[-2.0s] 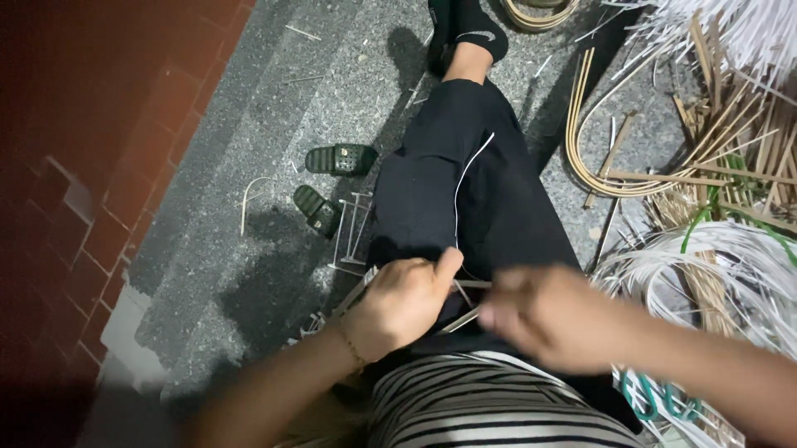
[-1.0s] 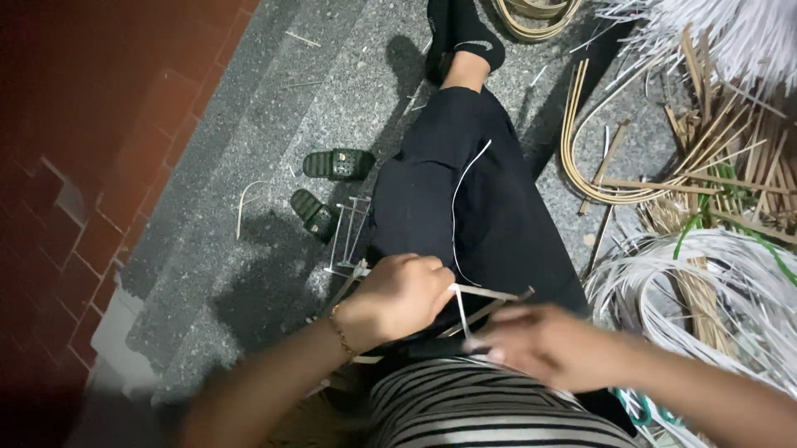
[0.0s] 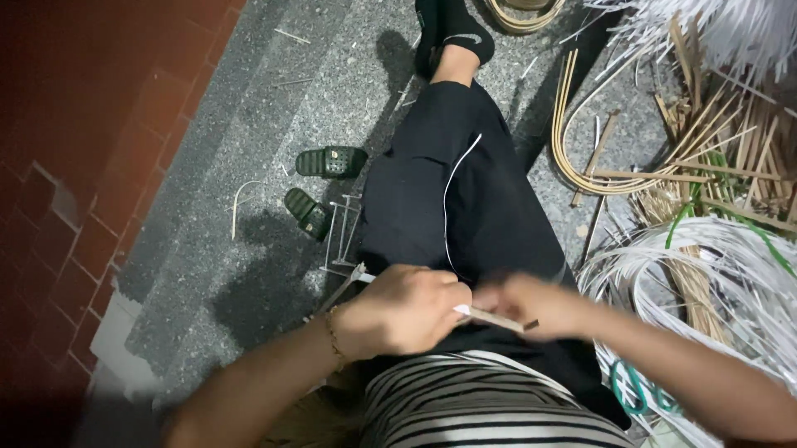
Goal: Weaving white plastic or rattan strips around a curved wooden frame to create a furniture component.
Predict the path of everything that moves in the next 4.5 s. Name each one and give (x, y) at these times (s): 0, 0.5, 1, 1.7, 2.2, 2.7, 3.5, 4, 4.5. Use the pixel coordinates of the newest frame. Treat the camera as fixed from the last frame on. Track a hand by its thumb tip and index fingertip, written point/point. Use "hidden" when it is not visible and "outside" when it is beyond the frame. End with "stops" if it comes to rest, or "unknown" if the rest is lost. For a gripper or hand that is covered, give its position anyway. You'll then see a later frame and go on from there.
short white plastic strip: (467, 309) (467, 288) (465, 284) (463, 309) (462, 313) (467, 292) (482, 289) (479, 281) (475, 279)
right hand: (485, 322)/(471, 321) (482, 294)/(477, 293) (487, 285)/(482, 286) (480, 320)/(464, 316) (473, 310)/(463, 314) (485, 313)/(492, 315) (493, 292)/(488, 293) (500, 281)/(494, 281) (495, 288)/(492, 286)

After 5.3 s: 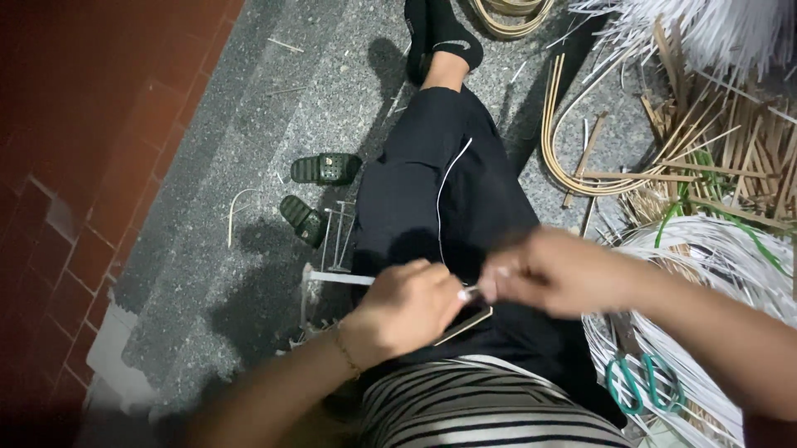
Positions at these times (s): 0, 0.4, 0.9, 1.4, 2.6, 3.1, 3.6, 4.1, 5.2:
curved wooden frame with crossbar: (367, 324) (370, 318) (369, 299) (369, 301) (371, 320) (371, 313) (373, 317) (379, 322) (381, 322)
short white plastic strip: (473, 290) (464, 264) (429, 209) (439, 248) (442, 213) (440, 287) (420, 300) (467, 234) (451, 254)
left hand: (467, 305)/(456, 301) (461, 280)/(459, 271) (439, 250)/(445, 244) (437, 258)/(449, 246) (463, 276)/(463, 273) (435, 268)/(437, 263) (437, 270)/(441, 260) (450, 281)/(461, 270) (472, 294)/(461, 295)
right hand: (495, 308)/(493, 314) (484, 259)/(472, 244) (451, 287)/(440, 276) (448, 278)/(437, 264) (452, 248)/(452, 244) (448, 315)/(449, 306) (465, 299)/(452, 289) (464, 244)/(459, 260) (458, 259)/(459, 273)

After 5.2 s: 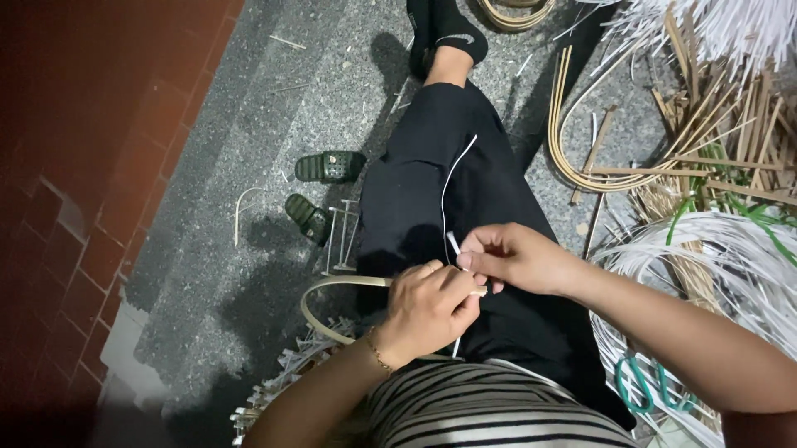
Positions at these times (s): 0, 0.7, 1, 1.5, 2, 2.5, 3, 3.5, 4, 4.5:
curved wooden frame with crossbar: (386, 319) (378, 319) (374, 314) (364, 316) (385, 320) (385, 319) (384, 312) (383, 312) (386, 314) (392, 320)
short white plastic strip: (457, 250) (470, 282) (464, 275) (439, 276) (465, 266) (454, 277) (462, 269) (463, 266) (466, 270) (455, 278)
left hand: (478, 290)/(467, 291) (456, 271)/(458, 260) (458, 281)/(453, 270) (435, 286)/(430, 273) (455, 294)/(450, 286) (454, 294)/(447, 284) (451, 272)/(450, 266) (456, 271)/(450, 264) (461, 278)/(452, 273) (454, 277)/(465, 268)
right hand: (464, 256)/(465, 269) (482, 301)/(479, 290) (495, 312)/(473, 295) (485, 271)/(470, 272) (479, 259)/(454, 267) (460, 267)/(458, 280) (481, 279)/(479, 266) (479, 270)/(466, 256) (475, 269)/(467, 261) (488, 275)/(466, 266)

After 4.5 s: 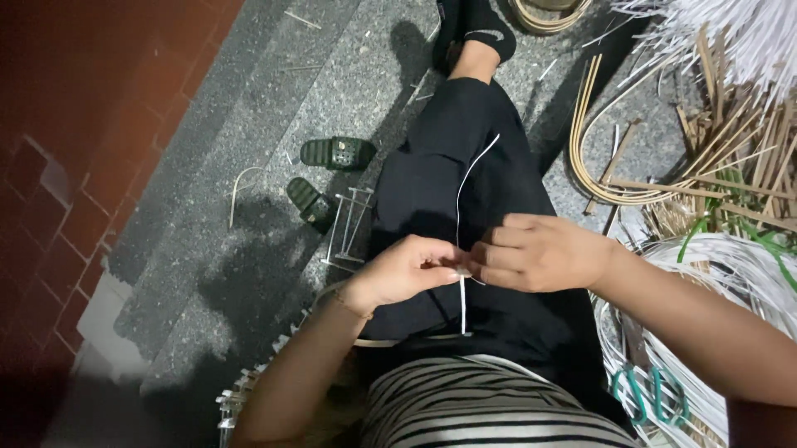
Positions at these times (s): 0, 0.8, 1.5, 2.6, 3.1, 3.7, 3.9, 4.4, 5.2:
curved wooden frame with crossbar: (392, 311) (387, 313) (390, 298) (307, 179) (349, 248) hidden hidden hidden hidden
short white plastic strip: (463, 273) (452, 254) (437, 274) (251, 160) hidden hidden hidden hidden hidden
U-shaped wooden strip: hidden hidden hidden hidden (635, 149) (423, 295) (436, 299) (424, 290) (401, 272)
left hand: (458, 271)/(469, 263) (439, 253)/(453, 240) (417, 235)/(421, 219) (235, 216)/(240, 210) (325, 238)/(307, 249) (454, 149)/(456, 140) (447, 162)/(453, 143) (432, 212)/(442, 196) (486, 190)/(496, 175)
right hand: (497, 271)/(476, 261) (450, 255)/(450, 263) (481, 247)/(473, 232) (603, 186)/(619, 172) (632, 193)/(646, 196) (447, 327)/(438, 314) (484, 303)/(471, 283) outside (684, 194)/(674, 201)

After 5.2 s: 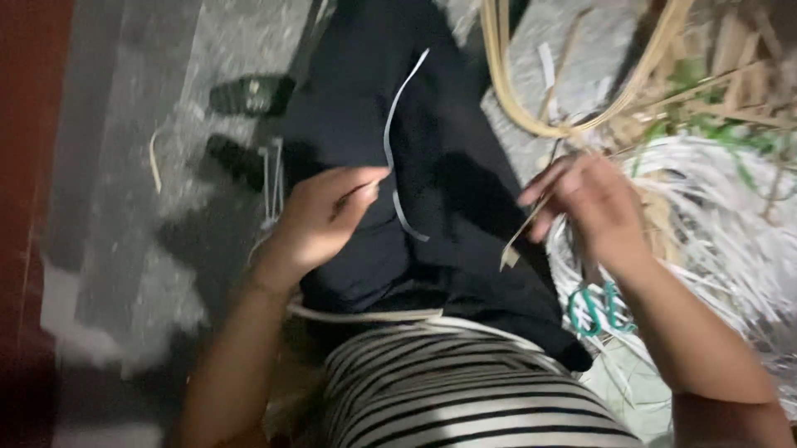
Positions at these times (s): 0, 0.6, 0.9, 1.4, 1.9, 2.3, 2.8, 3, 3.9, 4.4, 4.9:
U-shaped wooden strip: (284, 299) (228, 300) (233, 291) (235, 290) (261, 272) (269, 268) (262, 269) (268, 264) (248, 296) (246, 291) (241, 293)
short wooden crossbar: (530, 218) (428, 243) (419, 257) (410, 268) (415, 269) (420, 271) (417, 266) (433, 275) (396, 275) (411, 279) (410, 283)
long white plastic strip: hidden hidden hidden hidden hidden hidden hidden (573, 165) (562, 107) (410, 144) (452, 143)
left hand: (372, 190)/(384, 168) (367, 209)/(376, 185) (386, 210)/(394, 195) (397, 219)/(405, 206) (394, 215)/(393, 204) (399, 215)/(397, 203) (395, 209)/(392, 201) (418, 225)/(414, 211) (366, 216)/(360, 206) (410, 226)/(412, 216) (413, 230)/(414, 215)
right hand: (579, 170)/(571, 177) (421, 253)/(423, 261) (413, 264)/(418, 269) (408, 269)/(417, 276) (466, 248)/(463, 241) (552, 238)/(562, 241) (582, 252)/(583, 245) (518, 214)/(515, 198) outside (456, 235)/(459, 222) (445, 231)/(439, 224)

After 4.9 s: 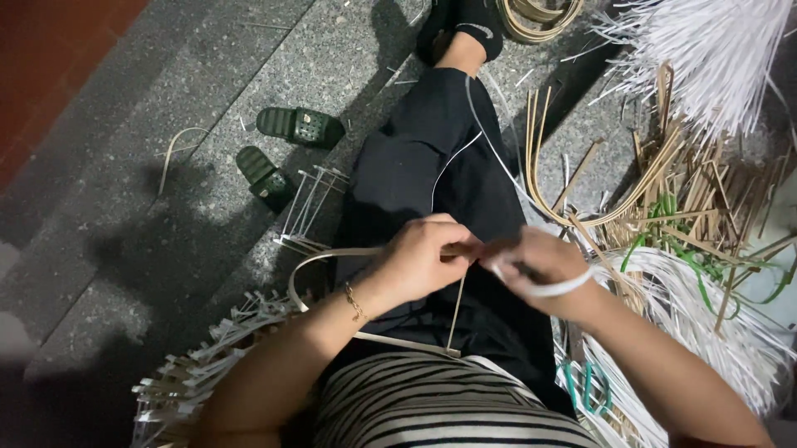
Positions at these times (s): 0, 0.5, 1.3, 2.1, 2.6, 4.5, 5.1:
long white plastic strip: (523, 193) (524, 207) (566, 202) (482, 196) (513, 197) (550, 229) (541, 159)
left hand: (470, 259)/(473, 247) (465, 256)/(468, 251) (477, 261)/(463, 255) (451, 244)/(458, 242) (457, 271)/(467, 251) (450, 246)/(440, 241) (445, 245)/(448, 239)
right hand: (499, 266)/(496, 258) (476, 282)/(470, 284) (496, 263)/(491, 255) (469, 288)/(469, 283) (462, 263)/(462, 264) (537, 276)/(523, 288) (461, 287)/(457, 274)

